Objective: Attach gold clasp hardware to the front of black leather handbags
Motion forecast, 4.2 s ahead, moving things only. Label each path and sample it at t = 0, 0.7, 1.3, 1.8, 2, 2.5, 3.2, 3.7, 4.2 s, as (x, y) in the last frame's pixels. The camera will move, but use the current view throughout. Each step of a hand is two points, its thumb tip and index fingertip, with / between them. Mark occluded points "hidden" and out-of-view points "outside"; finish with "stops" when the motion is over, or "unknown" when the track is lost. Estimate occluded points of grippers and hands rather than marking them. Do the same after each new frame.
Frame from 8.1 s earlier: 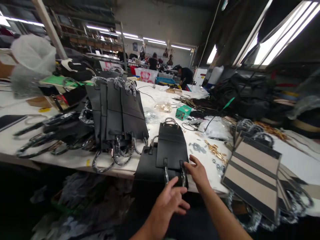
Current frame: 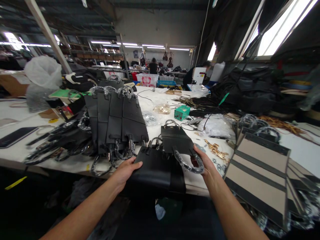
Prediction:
black leather handbag panel with handles: hidden (173, 142) (177, 167) (182, 163) (183, 161) (181, 161) (180, 156) (183, 162) (185, 165)
left hand: (145, 162)/(144, 160) (148, 141)/(149, 143) (164, 150)/(165, 143) (169, 147)/(167, 137) (170, 147)/(169, 136) (170, 135)/(170, 133) (169, 133)/(173, 131) (171, 142)/(174, 141) (173, 142)/(177, 141)

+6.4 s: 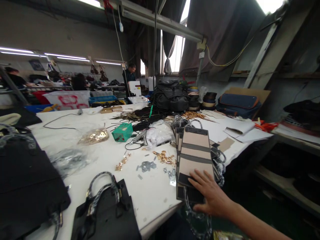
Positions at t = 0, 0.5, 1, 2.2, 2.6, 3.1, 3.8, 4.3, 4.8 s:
black leather handbag panel with handles: hidden hidden outside outside (116, 234) (116, 239) (116, 237) outside outside
stack of tan and black striped bag panels: (196, 159) (199, 140) (199, 145) stops
small gold clasp piece: hidden hidden hidden hidden hidden (174, 163) (170, 169) (115, 226) (120, 222)
right hand: (197, 209)/(189, 180) (217, 167)/(203, 160) (183, 186)/(180, 180) (157, 191)/(157, 185) (174, 167)/(175, 164) (176, 164)/(175, 164) (170, 170)/(171, 171) (120, 221)/(119, 224) (117, 226)/(121, 216)

